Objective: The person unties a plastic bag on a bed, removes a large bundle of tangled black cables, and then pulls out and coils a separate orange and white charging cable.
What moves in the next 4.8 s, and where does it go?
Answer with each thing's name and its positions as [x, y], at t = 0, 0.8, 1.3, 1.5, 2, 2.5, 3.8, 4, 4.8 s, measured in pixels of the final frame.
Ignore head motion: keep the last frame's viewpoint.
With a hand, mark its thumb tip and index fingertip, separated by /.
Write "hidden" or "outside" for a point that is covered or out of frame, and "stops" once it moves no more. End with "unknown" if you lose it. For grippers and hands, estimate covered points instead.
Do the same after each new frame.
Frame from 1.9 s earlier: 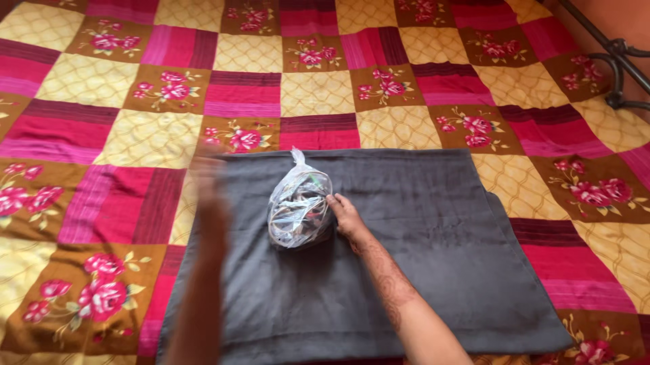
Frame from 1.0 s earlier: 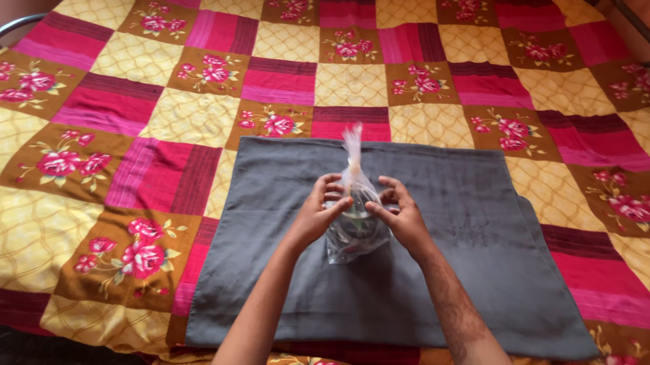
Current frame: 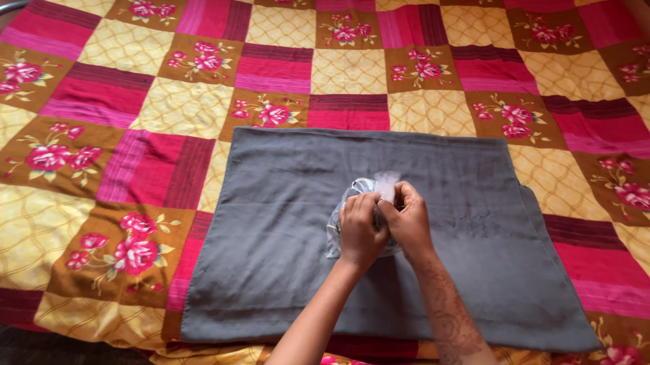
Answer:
clear plastic bag: [357, 211] [373, 210] [374, 209] [370, 207] [373, 206] [374, 206] [366, 213] [367, 219] [383, 178]
small white bag tie: hidden hidden [444, 215] [517, 217] [553, 220] [560, 224] [561, 232] stops
tangled bundle of black cables: [350, 221] [367, 218] [376, 217] [375, 216] [378, 213] [380, 215] [371, 221] [373, 225] [391, 173]
orange cable with green plugs: hidden hidden hidden hidden hidden hidden [390, 222] [390, 221] [405, 182]
left hand: [384, 215]/[378, 196] [400, 205]/[398, 193] [395, 192]/[385, 185] [387, 192]/[377, 184] [386, 189]/[376, 183] [387, 190]/[376, 183] [307, 177]/[315, 197] [305, 196]/[317, 213] [321, 216]/[330, 208]
right hand: [381, 200]/[385, 199] [402, 193]/[413, 189] [448, 211]/[452, 209] [517, 216]/[521, 212] [554, 224]/[558, 218] [574, 228]/[574, 227] [412, 197]/[389, 195] [411, 196]/[398, 195] [415, 129]/[411, 126]

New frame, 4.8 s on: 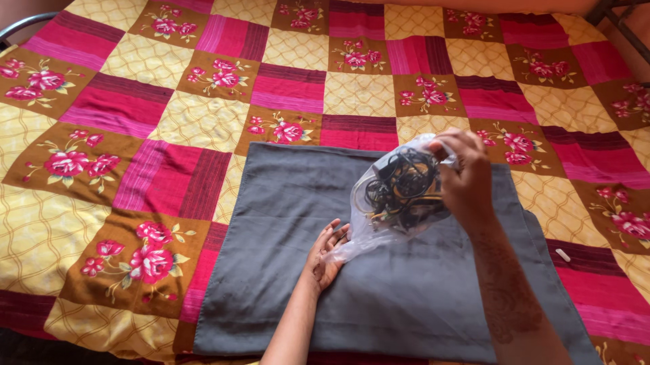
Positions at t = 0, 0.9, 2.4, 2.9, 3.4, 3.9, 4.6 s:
clear plastic bag: [396, 195] [403, 190] [424, 192] [428, 195] [388, 233] [398, 195] [382, 179]
tangled bundle of black cables: [404, 191] [411, 186] [421, 212] [422, 221] [385, 248] [393, 221] [385, 220]
orange cable with green plugs: [418, 200] [425, 199] [441, 218] [442, 228] [398, 253] [408, 217] hidden
left hand: [330, 230]/[338, 222] [330, 230]/[338, 222] [327, 230]/[337, 222] [329, 231]/[339, 222] [392, 233]/[376, 175] [390, 171]/[394, 155] [402, 129]/[400, 119]
right hand: [435, 150]/[430, 146] [452, 134]/[446, 132] [473, 133]/[473, 132] [465, 139]/[473, 140] [378, 213]/[381, 202] [425, 235]/[413, 240] [412, 240]/[408, 247]

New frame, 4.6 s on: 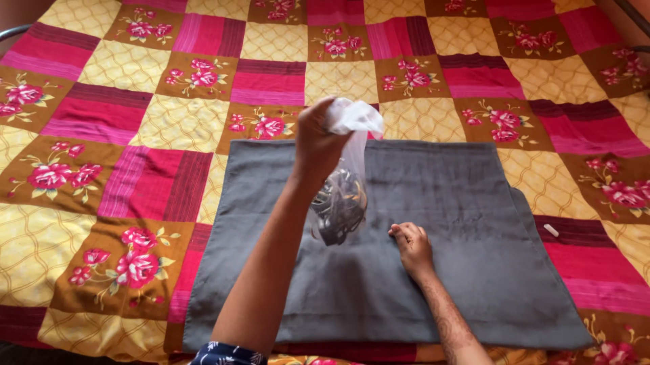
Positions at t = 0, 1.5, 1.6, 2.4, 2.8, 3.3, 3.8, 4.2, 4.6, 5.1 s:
clear plastic bag: [345, 167] [362, 130] [366, 134] [402, 177] [419, 173] [430, 196] [425, 190] [422, 200] [437, 192] [456, 206]
tangled bundle of black cables: [339, 206] [339, 221] stops
left hand: [360, 115]/[356, 105] [345, 64]/[329, 41] [326, 74]/[318, 57] [327, 163]/[331, 148] [335, 155]/[338, 153] [366, 162]/[358, 160] [402, 192]/[405, 177] [398, 178]/[398, 169] [363, 157]/[368, 145] [367, 148]/[366, 146]
right hand: [394, 226]/[393, 233] [404, 218]/[395, 227] [420, 209]/[397, 216] [495, 174]/[472, 177] [497, 216]/[494, 172] [499, 177]/[504, 180] [437, 171]/[443, 160] [444, 175]/[450, 159] [499, 161]/[497, 153] [531, 164]/[533, 150]

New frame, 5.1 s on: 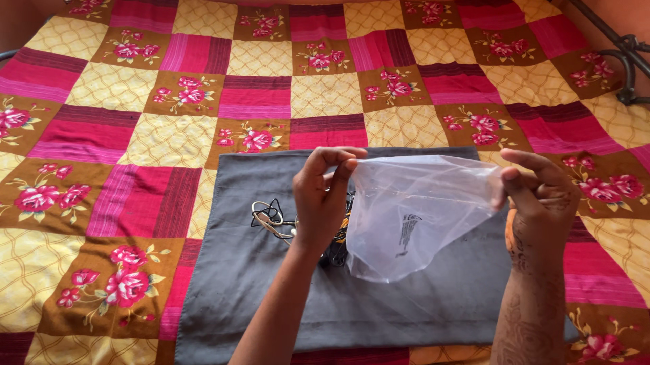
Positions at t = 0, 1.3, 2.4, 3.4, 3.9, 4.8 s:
clear plastic bag: [414, 208] [606, 225] [535, 217] stops
tangled bundle of black cables: [325, 231] [331, 215] [320, 217] [294, 226] [300, 221] [284, 215]
orange cable with green plugs: [343, 225] [343, 225] [343, 225] [332, 219] [329, 227] [328, 216]
white charging cable: [320, 166] [320, 166] [320, 166] [324, 193] [331, 201] [289, 197]
left hand: [352, 158]/[351, 156] [354, 223]/[354, 209] [337, 252]/[328, 225] [290, 222]/[279, 207] [296, 226]/[272, 214] [310, 242]/[301, 220]
right hand: [508, 168]/[510, 155] [548, 224]/[555, 221] [423, 223]/[427, 216] [346, 196]/[342, 194] [330, 230]/[331, 213] [341, 207]/[340, 207]

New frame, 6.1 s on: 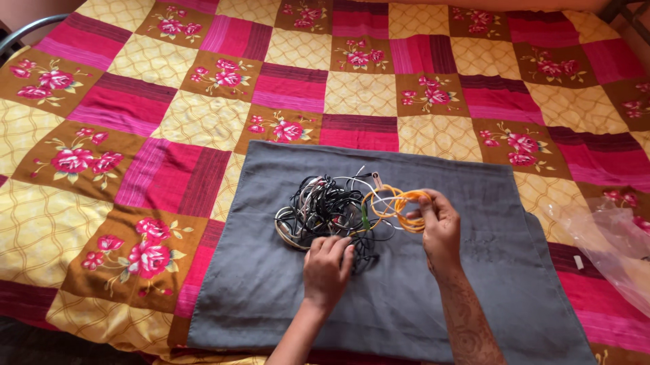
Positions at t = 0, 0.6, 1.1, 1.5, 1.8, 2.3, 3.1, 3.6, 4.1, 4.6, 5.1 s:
tangled bundle of black cables: [325, 213] [320, 221] [317, 221] [316, 219] [325, 224] [325, 224] [325, 224] [325, 224] [313, 213] [288, 202] [292, 196]
orange cable with green plugs: [406, 209] [463, 156] [612, 142] [589, 157] [529, 163] [478, 177] [389, 183] [410, 185] [480, 170] [413, 228] [413, 231]
white charging cable: [378, 201] [421, 171] [506, 158] [493, 165] [424, 179] [378, 138] [450, 146] [457, 171] [528, 170] [421, 207] [417, 211]
left hand: [350, 249]/[347, 239] [329, 216]/[334, 188] [312, 216]/[302, 190] [312, 210]/[295, 181] [304, 175]/[278, 155] [261, 125]/[269, 117] [369, 106]/[408, 117] [347, 157]/[363, 154] [367, 266]/[371, 218] [317, 222]/[323, 196] [373, 267]/[380, 238]
right hand: [422, 196]/[413, 193] [482, 143]/[478, 138] outside/[639, 157] [635, 164]/[614, 163] [571, 163]/[556, 163] [498, 168]/[498, 160] [373, 200]/[388, 172] [431, 172]/[416, 166] [516, 161]/[498, 149] [425, 226]/[417, 223] [417, 237]/[423, 223]

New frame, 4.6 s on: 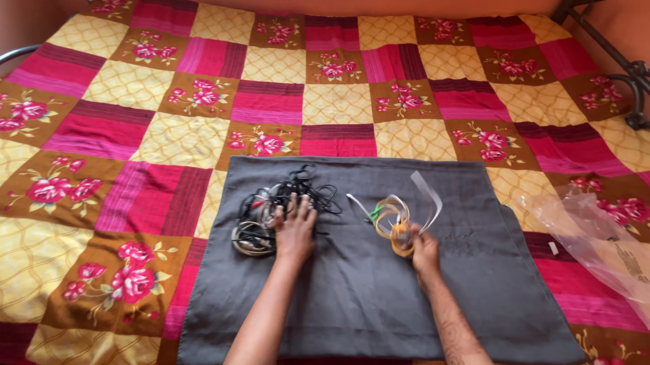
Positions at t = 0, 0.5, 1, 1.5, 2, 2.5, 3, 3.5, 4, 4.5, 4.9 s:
orange cable with green plugs: [400, 233] [401, 237] [387, 243] [389, 239] [399, 243] [377, 239] [395, 234] [446, 228] [464, 215] [427, 213] [425, 214]
white charging cable: [406, 213] [403, 217] [346, 233] [342, 229] [353, 225] [345, 220] [351, 224] [362, 231] [408, 205] [398, 212] [378, 204]
left hand: [307, 234]/[312, 208] [364, 274]/[369, 245] [368, 259]/[365, 244] [351, 246]/[359, 250] [352, 246]/[311, 227] [357, 246]/[356, 241] [342, 235]/[346, 240] [259, 218]/[269, 229] [280, 205]/[268, 197] [396, 206]/[409, 207] [381, 206]/[392, 204]
right hand: [412, 231]/[405, 228] [405, 242]/[410, 228] [382, 258]/[385, 239] [393, 249]/[389, 240] [397, 242]/[395, 242] [375, 261]/[377, 253] [399, 244]/[397, 239] [460, 227]/[448, 234] [480, 212]/[468, 220] [445, 207]/[432, 212] [440, 208]/[430, 212]

